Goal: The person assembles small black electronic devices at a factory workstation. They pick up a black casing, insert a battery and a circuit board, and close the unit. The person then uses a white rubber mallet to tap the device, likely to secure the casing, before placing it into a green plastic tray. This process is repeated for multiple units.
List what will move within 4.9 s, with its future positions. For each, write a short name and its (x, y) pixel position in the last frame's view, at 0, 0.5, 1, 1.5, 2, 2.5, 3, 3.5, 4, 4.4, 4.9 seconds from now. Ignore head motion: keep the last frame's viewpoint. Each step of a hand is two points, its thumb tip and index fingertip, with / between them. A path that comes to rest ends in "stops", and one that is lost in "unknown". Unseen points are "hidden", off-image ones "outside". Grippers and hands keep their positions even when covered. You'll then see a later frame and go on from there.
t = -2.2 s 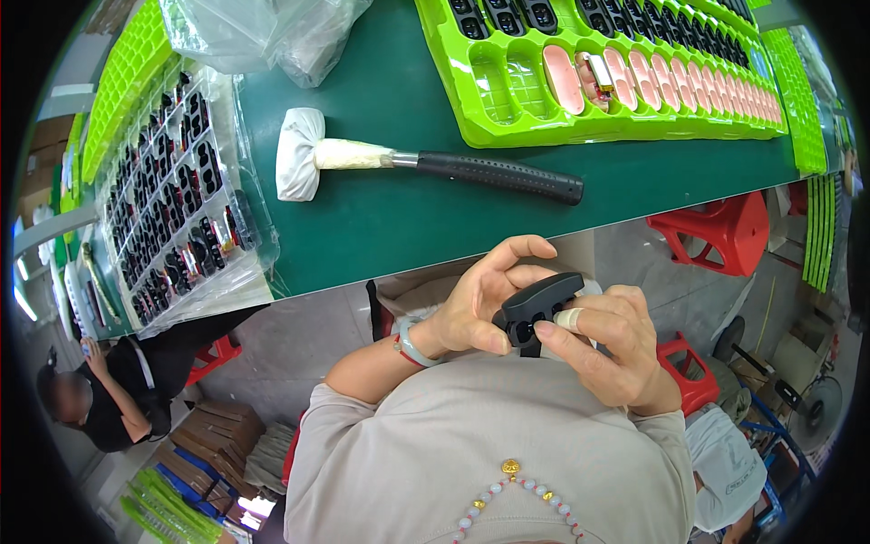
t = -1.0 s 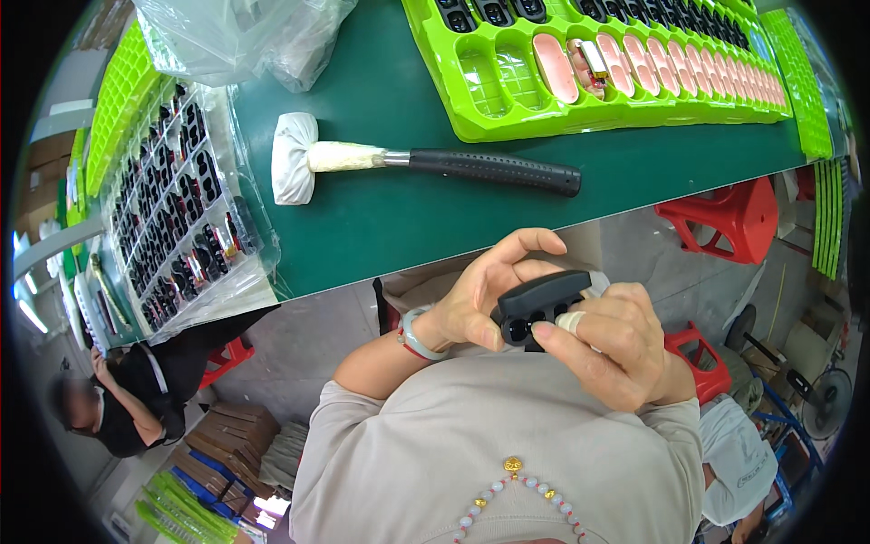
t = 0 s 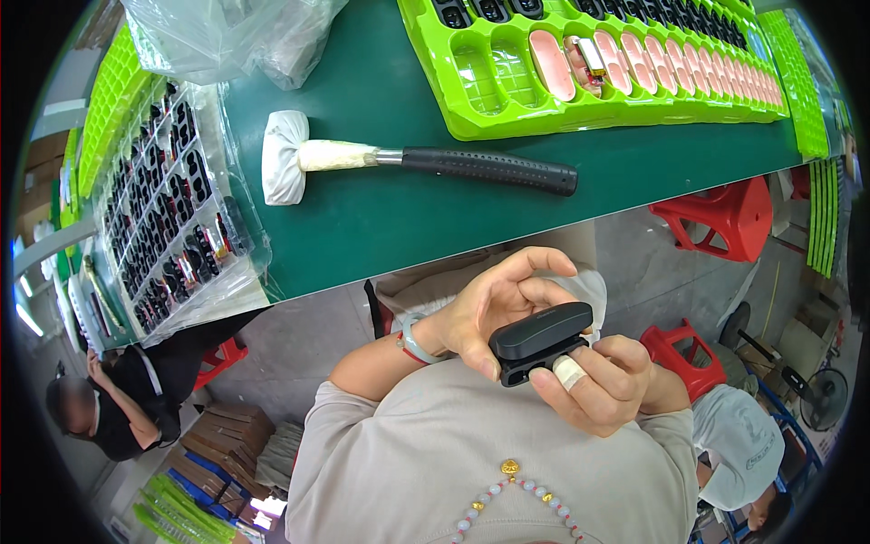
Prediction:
black earbud case shell with hinged lid: (541, 336) (544, 333) (543, 330) (543, 327) (549, 317) (555, 284) (547, 304) (556, 318) (559, 305) (552, 293) (545, 322)
black earbud case insert with battery and circuit board: (541, 364) (544, 361) (545, 358) (542, 354) (540, 342) (550, 302) (541, 326) (553, 340) hidden hidden hidden
left hand: (490, 384)/(569, 260) (494, 384)/(570, 256) (494, 383)/(567, 253) (496, 383)/(571, 259) (500, 359)/(572, 260) (512, 314)/(571, 246) (505, 344)/(568, 254) (513, 373)/(572, 254) (534, 350)/(577, 247) (547, 322)/(555, 226) (550, 337)/(563, 277)
right hand: (549, 368)/(532, 373) (552, 369)/(535, 371) (553, 368)/(539, 367) (550, 361)/(538, 362) (557, 353)/(544, 345) (561, 323)/(552, 306) (538, 330)/(529, 331) (541, 337)/(533, 338) (542, 323)/(536, 324) (544, 340)/(550, 344) (553, 353)/(575, 313)

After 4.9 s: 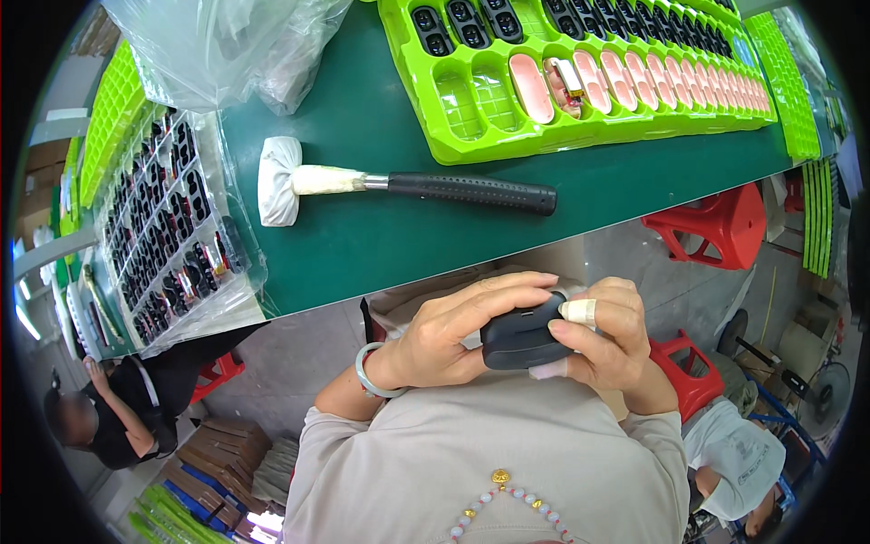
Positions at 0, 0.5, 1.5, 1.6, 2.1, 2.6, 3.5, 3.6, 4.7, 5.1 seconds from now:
black earbud case shell with hinged lid: (526, 337) (538, 341) (526, 289) (547, 291) (564, 258) (562, 260) (551, 252) (552, 254) (606, 333) (599, 313)
black earbud case insert with battery and circuit board: hidden hidden (526, 305) (543, 305) hidden hidden hidden hidden (601, 346) (598, 323)
left hand: (533, 352)/(542, 294) (531, 358)/(550, 298) (524, 327)/(528, 281) (540, 318)/(551, 275) (558, 261)/(559, 250) (553, 263)/(555, 250) (548, 261)/(542, 258) (548, 262)/(543, 259) (578, 363)/(595, 335) (570, 358)/(562, 250)
right hand: (537, 367)/(553, 329) (539, 374)/(560, 322) (560, 316)/(535, 299) (567, 304)/(546, 282) (570, 269)/(565, 253) (566, 273)/(565, 254) (564, 265)/(555, 261) (564, 265)/(556, 261) (613, 368)/(615, 334) (619, 339)/(602, 318)

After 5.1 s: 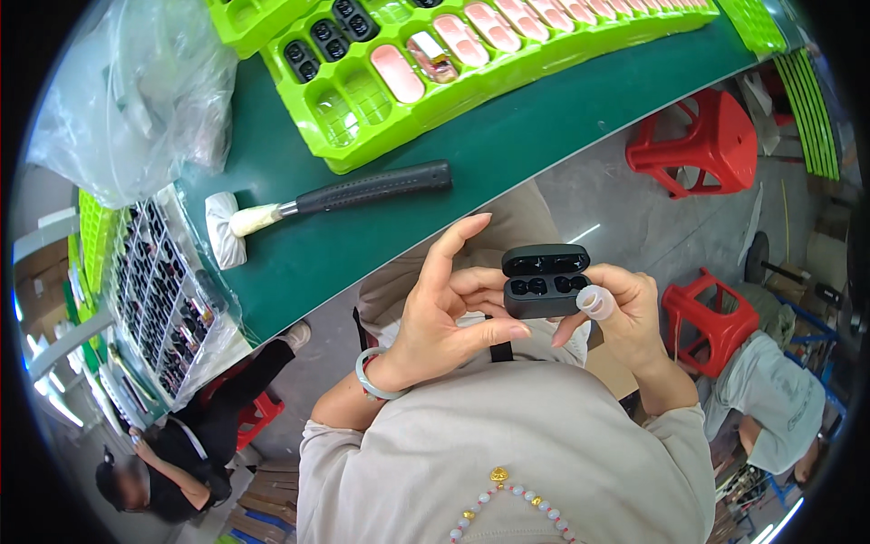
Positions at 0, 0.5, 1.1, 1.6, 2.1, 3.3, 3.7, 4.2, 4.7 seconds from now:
black earbud case shell with hinged lid: (545, 276) (521, 284) (499, 270) (495, 281) (508, 301) (478, 291) (297, 279) (283, 277) (285, 262)
black earbud case insert with battery and circuit board: (546, 287) (527, 302) hidden hidden hidden hidden (307, 285) (291, 282) (297, 287)
white-headed mallet with black handle: (288, 208) (288, 208) (288, 208) (288, 208) (288, 208) (288, 208) (288, 208) (289, 193) (349, 268)
left hand: (520, 332)/(485, 219) (489, 325)/(465, 261) (482, 308)/(393, 196) (480, 308)/(411, 228) (467, 336)/(482, 288) (459, 307)/(407, 237) (333, 298)/(237, 287) (318, 279)/(235, 303) (325, 280)/(259, 286)
right hand: (577, 300)/(556, 280) (557, 250)/(528, 259) (584, 268)/(515, 215) (523, 261)/(502, 242) (521, 228)/(492, 233) (494, 294)/(469, 249) (330, 291)/(327, 237) (272, 220)/(275, 191) (343, 295)/(335, 265)

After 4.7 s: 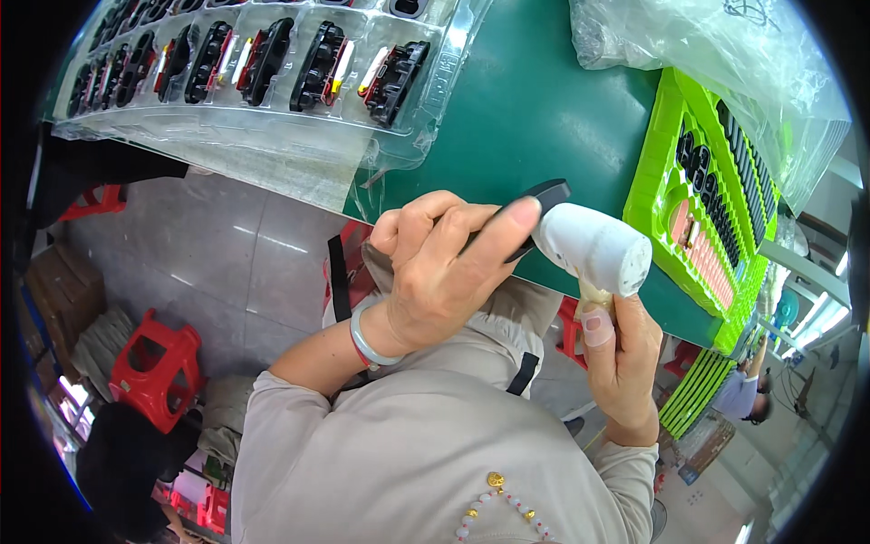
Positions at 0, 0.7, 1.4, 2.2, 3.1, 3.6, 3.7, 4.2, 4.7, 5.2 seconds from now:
black earbud case shell with hinged lid: (538, 207) (540, 217) (531, 224) (533, 223) (539, 235) (573, 212) (558, 207) (571, 206) stops
black earbud case insert with battery and circuit board: (520, 236) (518, 252) (536, 242) (535, 243) (543, 263) hidden hidden hidden hidden hidden
white-headed mallet with black handle: (595, 292) (601, 305) (622, 344) (617, 324) (625, 251) (614, 228) (619, 225) (648, 304) (707, 319) (644, 298)
left hand: (505, 242)/(514, 196) (502, 254)/(513, 197) (502, 248)/(444, 165) (501, 247)/(446, 163) (542, 296)/(460, 137) (566, 240)/(585, 162) (549, 232)/(566, 162) (554, 226)/(570, 138) (551, 220)/(557, 120) (553, 223)/(560, 114)
right hand: (587, 311)/(588, 277) (588, 324)/(590, 285) (606, 355)/(608, 331) (609, 329)/(614, 340) (651, 245)/(616, 188) (575, 235)/(619, 172) (587, 230)/(619, 177) (633, 322)/(646, 291) (687, 326)/(691, 310) (635, 311)/(644, 288)

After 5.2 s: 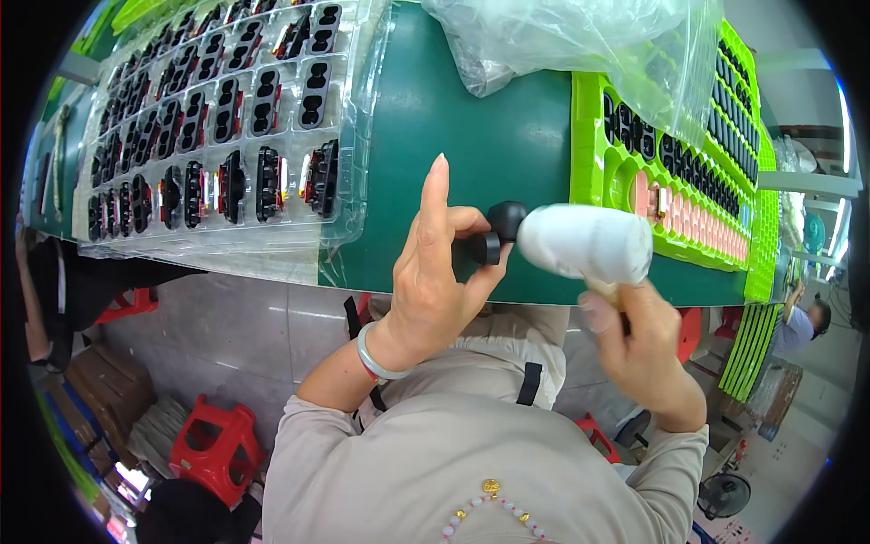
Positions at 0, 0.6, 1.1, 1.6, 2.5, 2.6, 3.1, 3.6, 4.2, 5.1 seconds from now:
black earbud case shell with hinged lid: (496, 230) (483, 234) (457, 299) (530, 247) (479, 224) (485, 224) (489, 222) (493, 222) (439, 229) (572, 321)
black earbud case insert with battery and circuit board: hidden hidden (437, 303) hidden hidden hidden hidden hidden (453, 233) (567, 330)
white-headed mallet with black handle: (604, 286) (652, 253) (469, 150) (616, 260) (603, 296) (649, 329) (616, 312) (673, 338) (553, 210) (525, 170)
left hand: (497, 244)/(439, 160) (491, 252)/(419, 157) (452, 304)/(467, 227) (530, 263)/(506, 217) (474, 242)/(464, 214) (475, 242)/(467, 215) (481, 233)/(466, 214) (479, 243)/(468, 220) (460, 269)/(431, 219) (553, 355)/(557, 307)
right hand: (589, 302)/(597, 277) (619, 270)/(640, 211) (472, 167)/(473, 121) (555, 298)/(593, 206) (591, 312)/(589, 258) (602, 330)/(594, 283) (607, 321)/(607, 305) (630, 338)/(646, 301) (541, 230)/(560, 173) (595, 340)/(604, 297)

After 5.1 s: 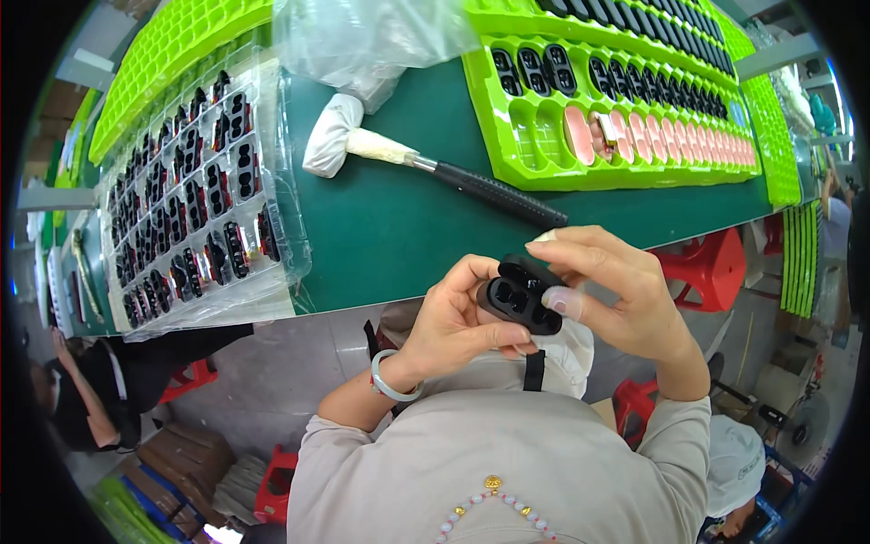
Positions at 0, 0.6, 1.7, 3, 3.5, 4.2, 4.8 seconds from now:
black earbud case shell with hinged lid: (523, 292) (556, 304) (560, 364) (541, 333) (537, 327) (536, 335) (544, 332)
black earbud case insert with battery and circuit board: (521, 303) (555, 321) (561, 382) (584, 365) (582, 362) (585, 370) (649, 305)
left hand: (517, 333)/(513, 282) (545, 364)/(544, 306) (531, 416)/(588, 359) (508, 350)/(578, 341) (520, 335)/(573, 341) (497, 357)/(573, 339) (514, 370)/(573, 335)
right hand: (553, 306)/(541, 259) (580, 351)/(570, 323) (581, 391)/(564, 382) (594, 376)/(585, 373) (582, 371)/(579, 373) (580, 370)/(579, 376) (653, 324)/(651, 298)

